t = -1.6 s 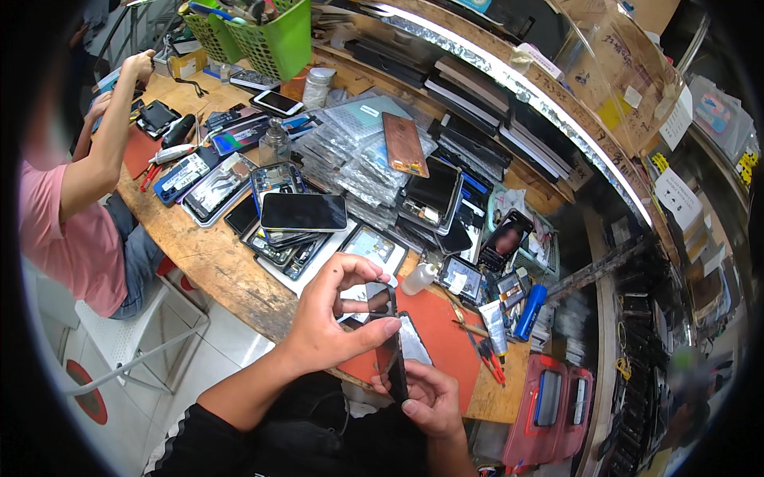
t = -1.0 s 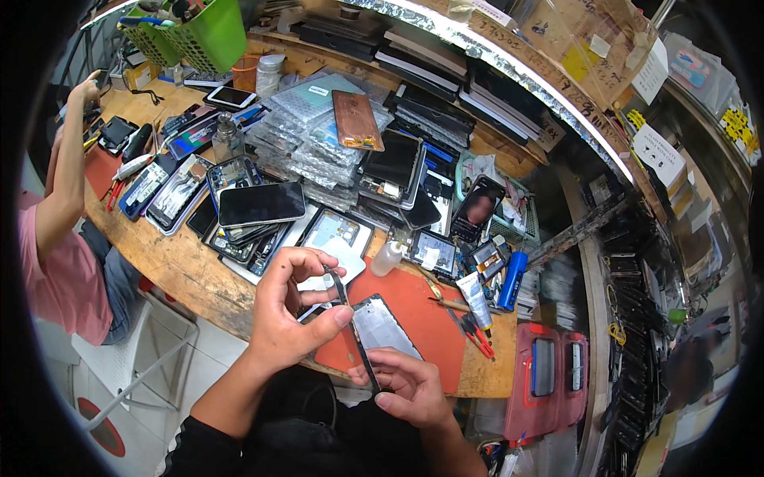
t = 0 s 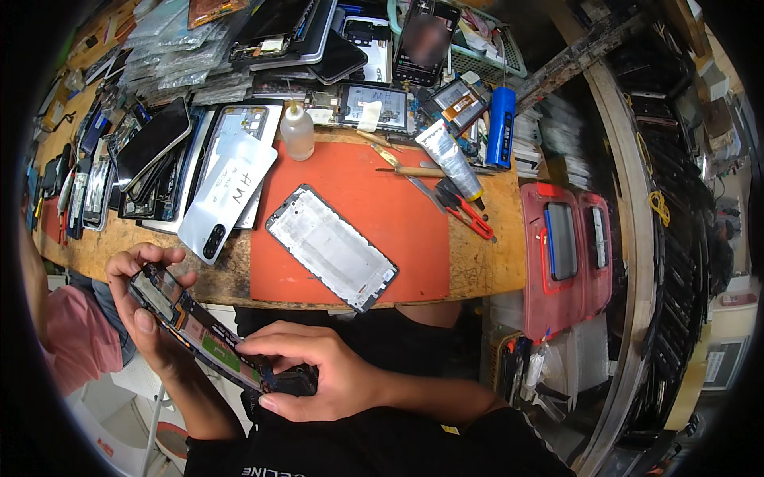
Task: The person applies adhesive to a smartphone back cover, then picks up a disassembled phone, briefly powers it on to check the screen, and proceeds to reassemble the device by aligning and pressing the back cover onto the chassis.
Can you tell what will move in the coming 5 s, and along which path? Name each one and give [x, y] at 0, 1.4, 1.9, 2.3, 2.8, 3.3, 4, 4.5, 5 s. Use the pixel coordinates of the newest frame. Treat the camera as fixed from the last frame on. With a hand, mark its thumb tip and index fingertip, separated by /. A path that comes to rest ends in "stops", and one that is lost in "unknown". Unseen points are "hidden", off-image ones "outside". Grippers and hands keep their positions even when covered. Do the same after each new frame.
copper-backed phone display panel: [198, 345] [205, 298] [169, 279] [170, 266] [195, 260] [239, 246] [467, 226] [476, 232] [344, 272]
phone chassis with green-labelled battery: [209, 333] [209, 277] [248, 176] [233, 169] [239, 165] stops
left hand: [140, 313]/[135, 260] [158, 278]/[167, 199] [111, 264]/[134, 199] [117, 247]/[137, 195] [147, 224]/[184, 176] [161, 218]/[215, 142] [209, 228]/[218, 229] [314, 290]/[322, 279] [303, 267]/[310, 229]
right hand: [270, 403]/[238, 344] [272, 353]/[260, 294] [264, 236]/[280, 196] [246, 223]/[252, 202] [233, 308]/[220, 300] [309, 250]/[258, 259] [479, 280]/[425, 207] [485, 271]/[469, 209] [415, 314]/[355, 271]

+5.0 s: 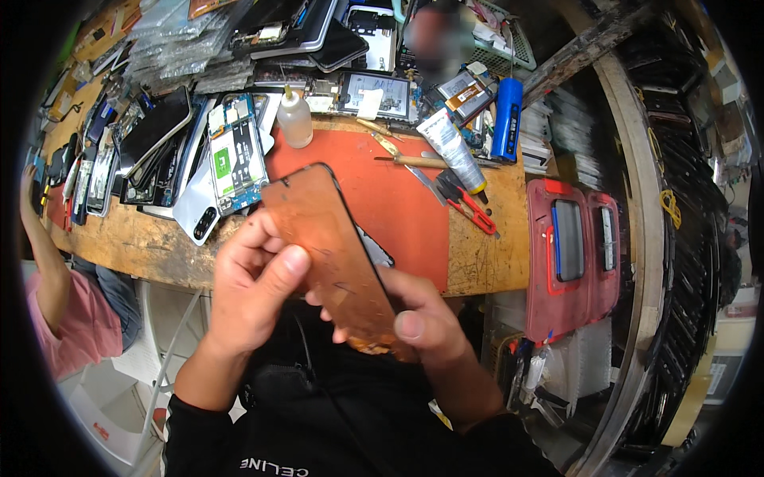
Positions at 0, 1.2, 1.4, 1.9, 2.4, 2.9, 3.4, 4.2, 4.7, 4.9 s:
copper-backed phone display panel: [334, 262] [144, 275] [142, 278] [140, 275] [138, 274] [137, 273] [142, 269] stops
left hand: [291, 256]/[303, 218] [124, 273]/[129, 237] [120, 275]/[131, 240] [118, 271]/[131, 239] [117, 269]/[128, 235] stops
right hand: [406, 310]/[348, 263] [377, 337]/[409, 274] [367, 343]/[393, 281] [366, 342]/[392, 280] [384, 324]/[419, 264] [374, 318]/[410, 255] [362, 365]/[383, 312] [355, 360]/[375, 310] [347, 366]/[369, 310] [350, 360]/[375, 306]

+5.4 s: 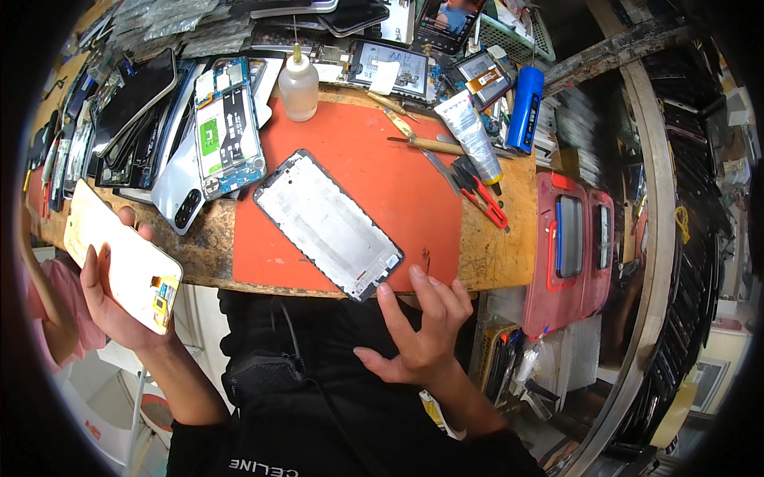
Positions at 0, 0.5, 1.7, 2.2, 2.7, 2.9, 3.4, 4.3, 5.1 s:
copper-backed phone display panel: [123, 256] [125, 252] [474, 180] [504, 200] [517, 193] [521, 193] [460, 170] [494, 232] [523, 221]
black-edged silver phone midframe: [328, 224] [328, 224] [328, 224] [334, 231] [364, 206] [374, 185] [381, 184] [364, 183] [354, 184]
left hand: [91, 256]/[110, 216] [81, 249]/[105, 188] [274, 220]/[288, 165] [262, 233]/[346, 146] [369, 284]/[348, 101] [392, 248]/[367, 98] [396, 206]/[389, 100] [363, 238]/[367, 82] [344, 230]/[369, 82]
right hand: [358, 349]/[385, 295] [376, 344]/[400, 301] [471, 246]/[463, 156] [515, 242]/[501, 171] [534, 236]/[508, 169] [523, 244]/[513, 164] [460, 269]/[468, 145] [501, 374]/[481, 185] [521, 359]/[504, 163]

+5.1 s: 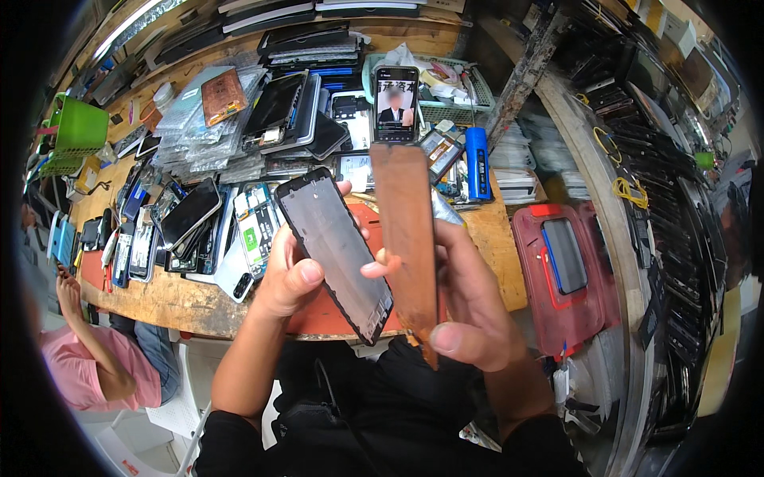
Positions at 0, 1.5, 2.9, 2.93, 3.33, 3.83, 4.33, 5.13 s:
copper-backed phone display panel: [408, 247] [363, 237] [331, 242] [331, 240] [331, 234] [325, 234] stops
black-edged silver phone midframe: [335, 253] [340, 246] [318, 247] [318, 245] [318, 241] stops
left hand: [316, 268]/[341, 189] [335, 252]/[342, 195] [312, 249]/[333, 186] [310, 247]/[332, 184] [302, 240]/[331, 194] [297, 241]/[331, 201] stops
right hand: [427, 331]/[403, 218] [373, 300]/[371, 218] [347, 294]/[347, 218] [345, 292]/[346, 216] [341, 291]/[346, 212] [338, 292]/[343, 213] [334, 289]/[340, 209] [332, 288]/[337, 210]

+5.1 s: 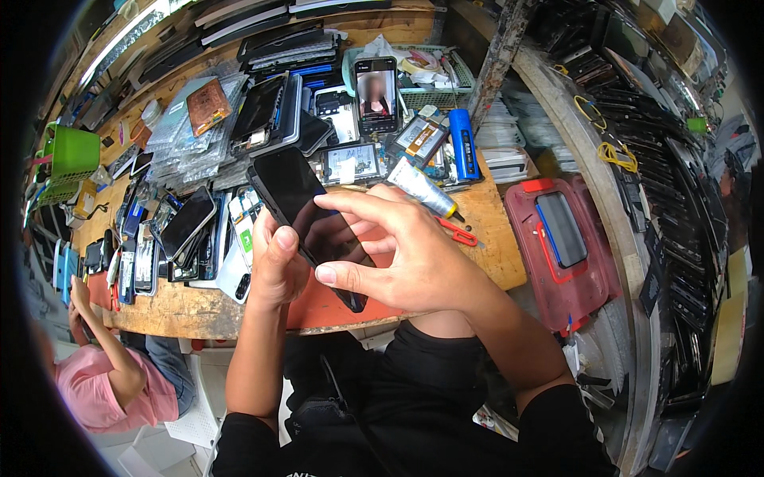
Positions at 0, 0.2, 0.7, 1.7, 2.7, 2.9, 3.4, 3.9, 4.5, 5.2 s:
copper-backed phone display panel: [313, 225] [312, 225] [314, 229] [314, 243] [315, 260] [322, 267] [329, 258] [331, 256] [328, 261] [323, 248]
black-edged silver phone midframe: [303, 233] [302, 232] [306, 234] [308, 248] [311, 263] [317, 268] [327, 253] [330, 251] [328, 258] [322, 246]
left hand: [285, 232]/[316, 196] [284, 232]/[316, 193] [292, 239]/[310, 186] [297, 259]/[312, 188] [333, 288]/[294, 217] [341, 293]/[305, 226] [305, 247]/[322, 227] [306, 259]/[327, 243] [309, 264]/[328, 251] [315, 248]/[326, 239]
right hand: [324, 277]/[323, 202] [324, 279]/[322, 202] [326, 280]/[325, 208] [328, 299]/[316, 222] [359, 326]/[330, 256] [366, 322]/[337, 256] [349, 288]/[369, 242] [351, 255]/[349, 240] [350, 261]/[348, 248] [344, 248]/[341, 240]

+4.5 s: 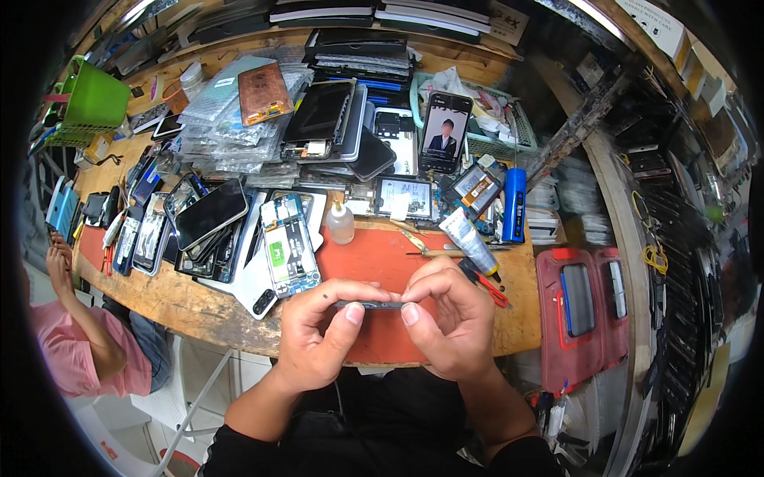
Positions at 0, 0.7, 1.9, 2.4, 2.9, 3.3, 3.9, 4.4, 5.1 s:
copper-backed phone display panel: [380, 308] [376, 293] [374, 289] [381, 278] [375, 304] [373, 304] [378, 279] [381, 296] [376, 303]
black-edged silver phone midframe: [380, 305] [376, 291] [373, 282] [381, 273] [375, 299] [373, 297] [378, 279] [381, 296] [376, 303]
left hand: [361, 309]/[379, 296] [369, 293]/[380, 283] [349, 272]/[367, 257] [370, 260]/[377, 247] [356, 303]/[356, 281] [365, 303]/[367, 270] [348, 241]/[356, 232] [332, 245]/[398, 257] [333, 251]/[377, 254]
right hand: [402, 312]/[404, 299] [398, 297]/[397, 289] [405, 273]/[405, 266] [410, 255]/[410, 252] [400, 302]/[404, 295] [402, 301]/[403, 290] [424, 334]/[405, 300] [437, 333]/[404, 315] [394, 352]/[414, 329]

